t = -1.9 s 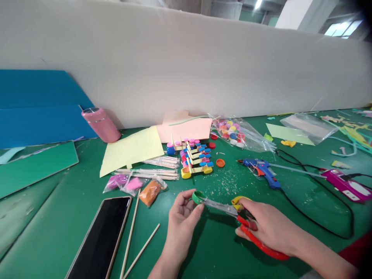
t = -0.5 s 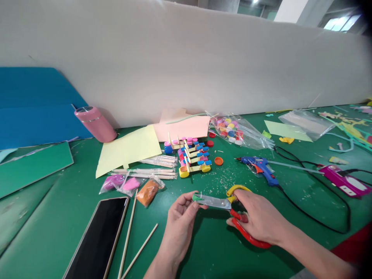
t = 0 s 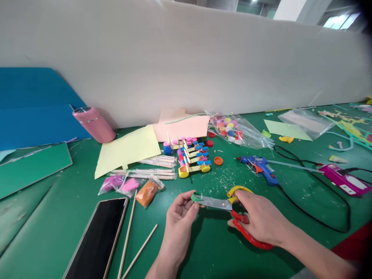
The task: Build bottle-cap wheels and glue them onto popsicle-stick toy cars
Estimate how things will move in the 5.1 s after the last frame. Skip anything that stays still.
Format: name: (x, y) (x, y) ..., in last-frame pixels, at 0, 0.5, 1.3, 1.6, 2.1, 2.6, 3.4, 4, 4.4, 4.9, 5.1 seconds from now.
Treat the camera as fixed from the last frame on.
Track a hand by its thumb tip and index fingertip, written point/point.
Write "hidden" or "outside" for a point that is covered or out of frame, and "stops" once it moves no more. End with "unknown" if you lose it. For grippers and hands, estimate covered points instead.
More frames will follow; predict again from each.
green bottle cap: (196, 198) (195, 198) (193, 199) (192, 200) (189, 200) stops
scissors with red and yellow handles: (233, 208) (233, 210) (233, 209) (232, 210) (230, 216) (230, 212) (228, 202) (226, 208) (227, 210) (224, 204) (232, 199)
left hand: (199, 203)/(196, 194) (199, 202)/(197, 194) (200, 203)/(193, 195) (198, 205)/(190, 197) (193, 203)/(188, 198) stops
right hand: (230, 220)/(238, 209) (230, 224)/(240, 215) (230, 223)/(237, 209) (228, 221)/(236, 208) (224, 231)/(235, 227) (226, 226)/(234, 214) (222, 212)/(231, 213) (222, 216)/(231, 206) (225, 223)/(231, 209) (220, 211)/(231, 205) (226, 209)/(235, 204)

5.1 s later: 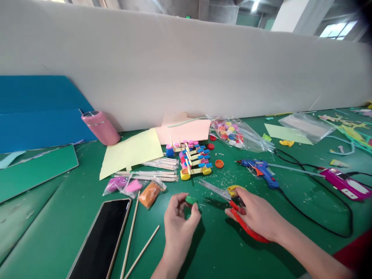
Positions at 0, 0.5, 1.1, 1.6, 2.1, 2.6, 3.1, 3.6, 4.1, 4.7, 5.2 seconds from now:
scissors with red and yellow handles: (234, 201) (227, 210) (229, 205) (231, 211) (232, 211) (232, 207) (231, 212) (230, 200) (232, 206) (228, 215) (229, 216)
left hand: (195, 205)/(189, 198) (198, 205)/(192, 195) (199, 203)/(195, 195) (197, 202)/(195, 193) (198, 202)/(196, 193) (200, 203)/(196, 195) (200, 203)/(196, 196) (202, 203)/(197, 197) (200, 202)/(192, 193) stops
right hand: (227, 211)/(236, 206) (223, 222)/(232, 212) (223, 216)/(236, 214) (228, 223)/(234, 209) (227, 222)/(238, 213) (226, 217)/(240, 215) (228, 225)/(237, 216) (226, 212)/(232, 206) (230, 221)/(228, 202) (229, 233)/(228, 213) (229, 231)/(230, 216)

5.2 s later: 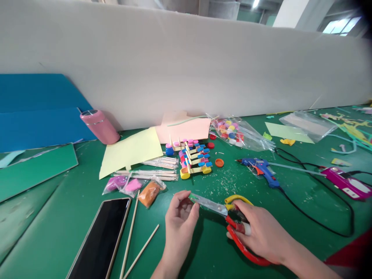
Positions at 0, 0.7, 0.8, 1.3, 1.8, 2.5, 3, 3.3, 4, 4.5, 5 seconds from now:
right hand: (229, 230)/(229, 215) (234, 227)/(234, 210) (234, 228)/(233, 208) (229, 227)/(230, 213) (230, 228)/(231, 207) (226, 224)/(233, 215) (230, 227)/(231, 208) (227, 227)/(231, 209) (230, 222)/(233, 209) (225, 225)/(230, 212) (225, 228)/(234, 221)

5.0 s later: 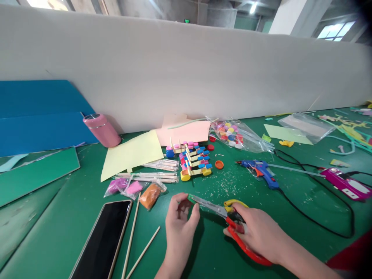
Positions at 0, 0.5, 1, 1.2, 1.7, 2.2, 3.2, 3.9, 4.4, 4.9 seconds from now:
green bottle cap: (192, 199) (193, 200) (194, 200) (194, 201) (198, 205) (194, 201) (193, 203) (194, 203) (195, 204) (197, 206)
scissors with red and yellow handles: (230, 216) (230, 212) (233, 210) (232, 212) (232, 206) (234, 211) (234, 212) (236, 208) (232, 215) (233, 207)
left hand: (196, 204)/(188, 198) (200, 205)/(191, 198) (199, 204)/(191, 199) (200, 205)/(191, 199) (202, 207)/(192, 201) (201, 203)/(192, 200) (200, 205)/(190, 203) (202, 205)/(193, 201) (202, 209)/(194, 203) (203, 209)/(195, 204)
right hand: (226, 229)/(234, 222) (228, 225)/(233, 209) (229, 224)/(232, 210) (230, 226)/(232, 208) (229, 216)/(237, 212) (232, 224)/(237, 210) (230, 223)/(236, 210) (232, 220)/(236, 209) (228, 227)/(236, 214) (228, 215)/(239, 213)

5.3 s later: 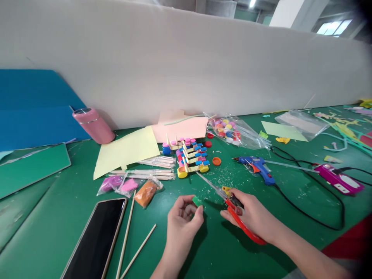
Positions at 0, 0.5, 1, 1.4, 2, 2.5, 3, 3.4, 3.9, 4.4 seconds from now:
scissors with red and yellow handles: (229, 202) (222, 195) (222, 191) stops
left hand: (202, 205)/(196, 200) (203, 211)/(197, 198) (203, 213)/(200, 198) (201, 213)/(199, 199) (203, 213)/(199, 201) (200, 213)/(202, 204) (200, 204)/(196, 197) (203, 207)/(199, 198) (202, 206)/(198, 197) (201, 209)/(197, 195)
right hand: (222, 213)/(231, 209) (230, 202)/(226, 188) (212, 207)/(209, 212) (211, 204)/(212, 214) (211, 202)/(215, 205) (202, 199)/(203, 206) (213, 208)/(210, 205) (210, 201)/(209, 210) (211, 199)/(210, 201) (208, 202)/(207, 208)

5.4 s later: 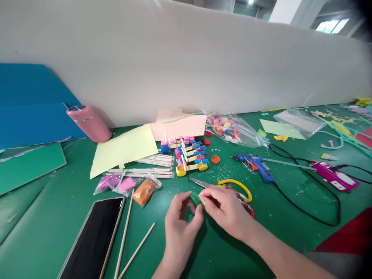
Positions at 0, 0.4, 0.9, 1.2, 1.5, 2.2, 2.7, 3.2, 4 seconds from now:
green bottle cap: (195, 199) (195, 199) (195, 199) (194, 198) (194, 200) (195, 198) (196, 199) (196, 200) (182, 193)
left hand: (198, 206)/(194, 196) (198, 206)/(193, 195) (199, 205)/(193, 198) (199, 204)/(194, 198) (199, 205)/(194, 197) (199, 203)/(196, 197) (199, 206)/(195, 194) (198, 206)/(193, 194) (187, 195)/(182, 194)
right hand: (204, 198)/(202, 205) (204, 199)/(205, 207) (204, 195)/(203, 202) (206, 193)/(202, 198) (204, 199)/(202, 203) (204, 195)/(207, 201) (206, 198)/(205, 208) (204, 196)/(201, 204) (236, 204)/(228, 191)

